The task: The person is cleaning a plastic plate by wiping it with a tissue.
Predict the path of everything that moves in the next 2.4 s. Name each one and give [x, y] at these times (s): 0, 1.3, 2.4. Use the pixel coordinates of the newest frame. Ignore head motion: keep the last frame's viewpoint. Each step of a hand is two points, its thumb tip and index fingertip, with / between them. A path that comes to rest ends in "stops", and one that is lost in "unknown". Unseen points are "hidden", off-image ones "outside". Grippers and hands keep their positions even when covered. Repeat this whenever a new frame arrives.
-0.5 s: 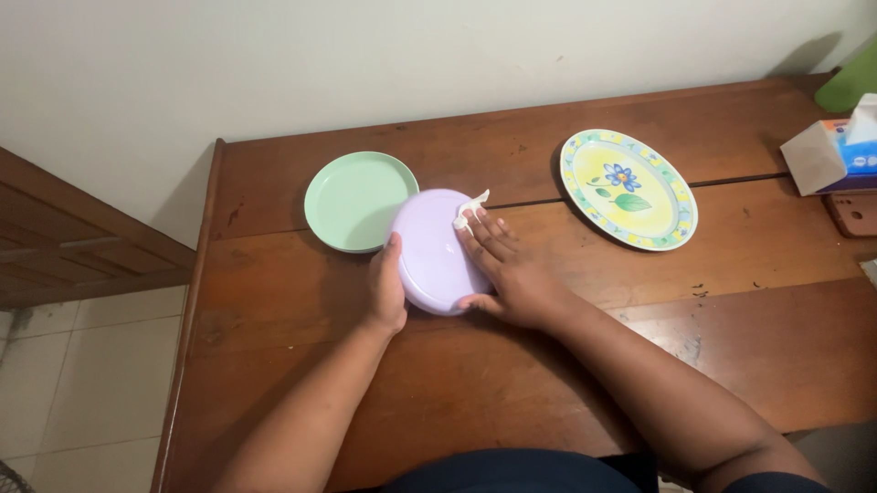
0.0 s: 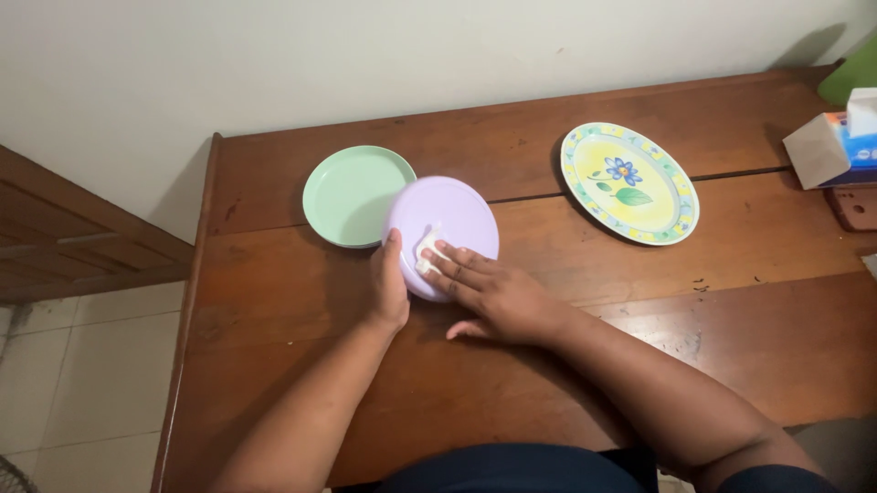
purple plastic plate: [441, 237] [455, 243] [477, 253]
crumpled white tissue: [428, 255] [481, 197] [467, 203]
left hand: [401, 224]/[420, 225] [439, 247]/[446, 257] [457, 263]/[466, 274]
right hand: [441, 341]/[422, 272] [456, 291]/[467, 212] [454, 300]/[454, 225]

